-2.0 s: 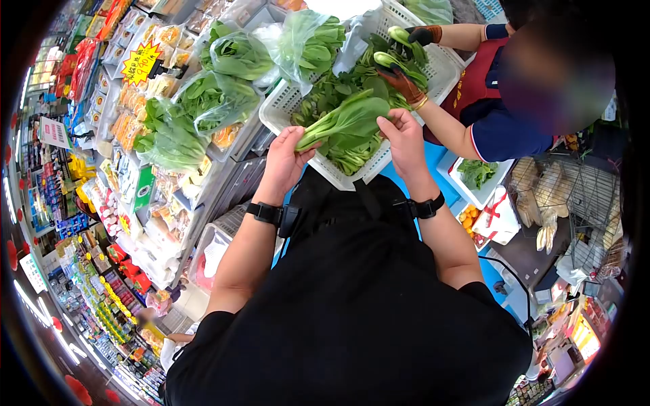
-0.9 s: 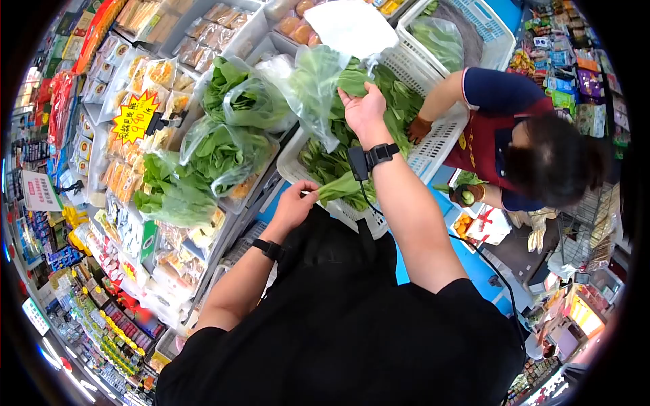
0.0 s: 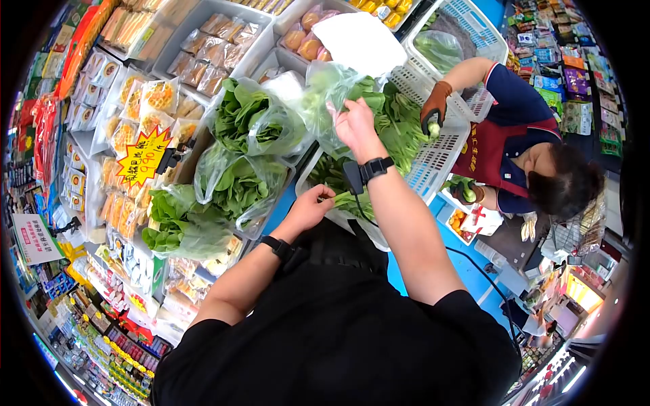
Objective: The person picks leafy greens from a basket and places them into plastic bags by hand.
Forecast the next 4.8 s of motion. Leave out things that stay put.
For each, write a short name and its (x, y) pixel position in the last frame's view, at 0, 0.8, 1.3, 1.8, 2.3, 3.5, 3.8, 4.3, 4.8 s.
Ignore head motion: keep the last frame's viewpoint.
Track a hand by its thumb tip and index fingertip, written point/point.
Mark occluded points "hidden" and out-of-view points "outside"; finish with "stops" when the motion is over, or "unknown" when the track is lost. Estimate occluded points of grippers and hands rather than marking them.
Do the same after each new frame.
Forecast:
bok choy head: (348, 201) (362, 193) (382, 191) (388, 205) (371, 195) (325, 99) hidden hidden hidden
left hand: (332, 200)/(331, 196) (337, 203)/(338, 189) (363, 212)/(375, 202) (367, 217)/(379, 217) (368, 181)/(367, 170) (350, 172)/(349, 147) (340, 162)/(335, 140) (332, 179)/(322, 154) (330, 203)/(323, 182)
right hand: (344, 96)/(346, 88) (390, 144)/(397, 134) (373, 219)/(388, 175) (377, 224)/(394, 178) (372, 217)/(379, 185) (330, 107)/(322, 103) (349, 123)/(347, 109) (375, 207)/(374, 206) (371, 217)/(374, 210)

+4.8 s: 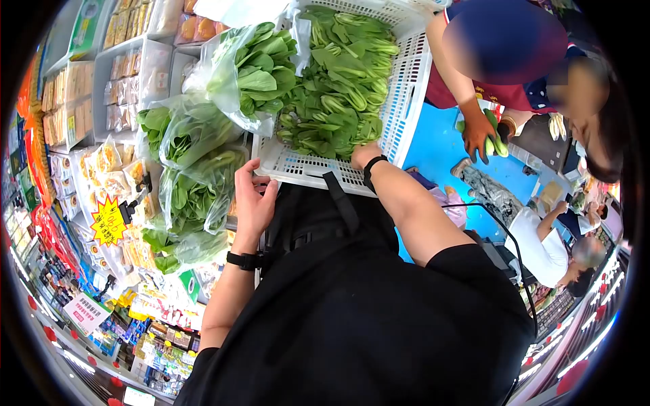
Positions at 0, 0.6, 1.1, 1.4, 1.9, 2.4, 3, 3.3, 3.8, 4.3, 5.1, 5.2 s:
clear plastic bag of bok choy: (249, 74) (249, 74) (249, 74) (249, 74) (249, 74) (249, 74) (249, 74) (249, 74) (239, 73) (225, 80) (218, 82) (220, 83)
bok choy head: hidden hidden (342, 145) (356, 144) (347, 150) (348, 123) (353, 135) (352, 130) (294, 76) (244, 57) (223, 60) (216, 66)
left hand: (273, 179)/(259, 160) (275, 188)/(266, 168) (277, 190)/(274, 175) (291, 178)/(288, 163) (309, 154)/(307, 140) (276, 127)/(283, 118) (327, 178)/(343, 172) (277, 150)/(261, 128) (269, 135)/(251, 114) (255, 149)/(239, 121) (240, 147)/(220, 118) (253, 151)/(240, 121)
right hand: (360, 160)/(362, 149) (360, 158)/(365, 139) (361, 153)/(361, 150) (381, 145)/(383, 135) (393, 132)/(387, 147) (403, 120)/(390, 146) (368, 131)/(348, 113) (354, 125)/(342, 104) (294, 82)/(295, 59) (245, 54)/(245, 40) (235, 54)/(228, 49) (223, 64)/(217, 59)

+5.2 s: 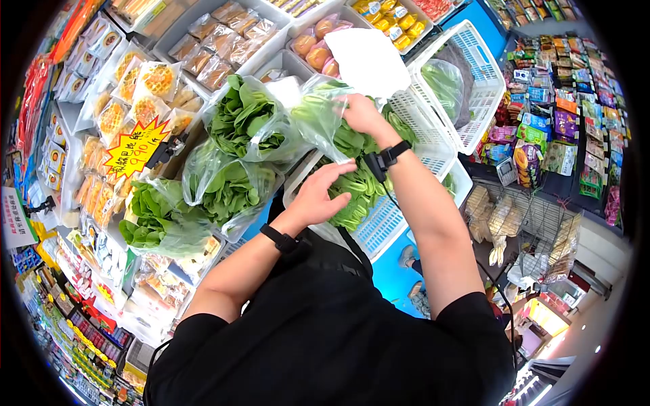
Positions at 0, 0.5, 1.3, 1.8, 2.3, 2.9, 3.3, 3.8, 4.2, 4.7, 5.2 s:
clear plastic bag of bok choy: (327, 119) (327, 117) (340, 122) (340, 122) (340, 122) (340, 122) (340, 122) (340, 122) (340, 122) (337, 118) (329, 116)
small bok choy sprig: hidden hidden hidden hidden hidden (360, 218) (391, 223) (403, 218) (390, 204) (355, 133) (337, 118)
left hand: (347, 193)/(354, 167) (345, 192)/(349, 169) (320, 211)/(319, 204) (326, 222)/(326, 215) (328, 227)/(325, 220) (338, 206)/(332, 189) (374, 217)/(376, 214) (374, 206)/(377, 201) (374, 188)/(372, 171) (342, 168)/(334, 153) (337, 174)/(334, 150)
right hand: (338, 106)/(332, 98) (330, 102)/(331, 84) (361, 207)/(368, 206) (357, 205)/(369, 203) (344, 204)/(350, 195) (370, 225)/(369, 220) (426, 222)/(405, 209) (427, 226)/(406, 201) (400, 202)/(397, 198) (360, 139)/(360, 133) (341, 120)/(341, 110)

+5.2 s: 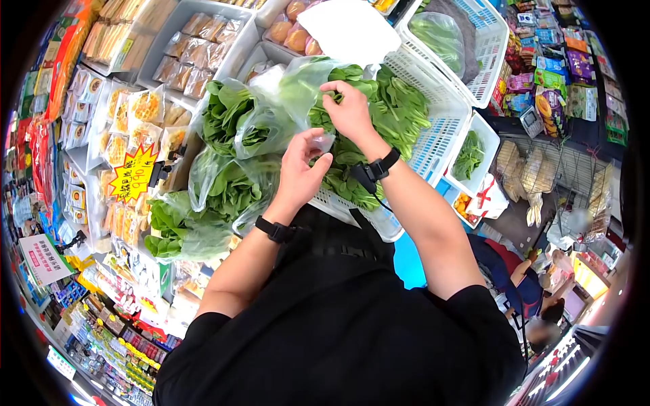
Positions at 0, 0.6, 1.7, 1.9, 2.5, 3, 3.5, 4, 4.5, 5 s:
clear plastic bag of bok choy: (317, 95) (323, 100) (329, 99) (329, 99) (329, 99) (329, 99) (329, 99) (330, 96) (329, 95) (342, 94)
bok choy head: hidden hidden hidden hidden (371, 160) (395, 160) (395, 151) (351, 118) (325, 116) (317, 104)
left hand: (328, 154)/(321, 130) (328, 151)/(319, 126) (330, 203)/(328, 195) (323, 206)/(323, 198) (317, 207)/(315, 198) (374, 180)/(373, 173) (356, 168)/(345, 146) (338, 153)/(331, 139) stops
right hand: (323, 97)/(321, 88) (329, 88)/(333, 83) (379, 185)/(389, 179) (380, 182)/(389, 178) (375, 167)/(376, 164) (385, 183)/(367, 166) (390, 156)/(389, 148) (348, 121)/(349, 115) (330, 126)/(329, 111) (315, 113)/(313, 99)

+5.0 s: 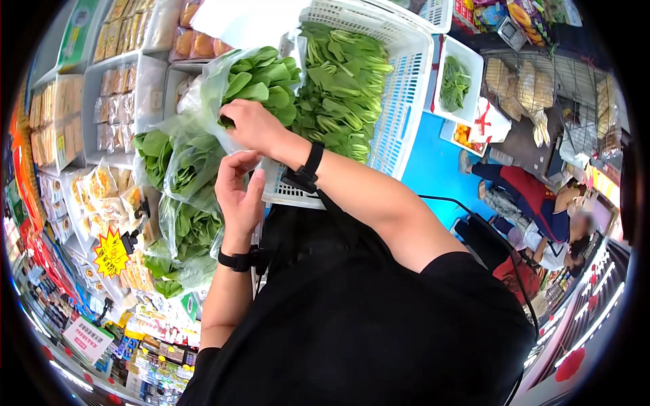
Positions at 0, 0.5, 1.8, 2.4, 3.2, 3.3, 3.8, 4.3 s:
clear plastic bag of bok choy: (252, 89) (255, 97) (255, 97) (255, 95) (229, 110) (231, 107) (234, 117) (216, 129)
bok choy head: hidden (339, 114) (357, 153) (277, 121) (261, 112) (258, 116) hidden hidden
left hand: (260, 169)/(251, 153) (250, 172)/(220, 151) (326, 173)/(312, 153) (263, 168)/(249, 152) (298, 180)/(279, 148) (298, 179)/(277, 149) (241, 188)/(226, 169) (241, 194)/(226, 179)
right hand: (230, 125)/(223, 110) (350, 115)/(353, 109) (356, 163)/(343, 133) (259, 133)/(265, 111) (273, 122)/(273, 114) (259, 128)/(259, 114) (254, 56)/(260, 42) (246, 43)/(245, 41)

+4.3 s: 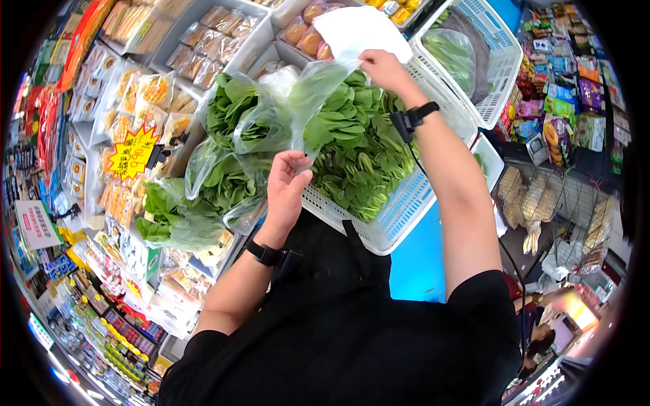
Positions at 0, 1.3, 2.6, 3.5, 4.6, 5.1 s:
clear plastic bag of bok choy: (333, 107) (418, 259) (344, 108) (350, 121) stops
left hand: (308, 171)/(301, 152) (338, 290)/(334, 281) (328, 158)/(328, 154) outside unknown
right hand: (361, 64)/(358, 62) (483, 236)/(480, 221) (387, 82)/(385, 68) (418, 177)/(416, 172) unknown

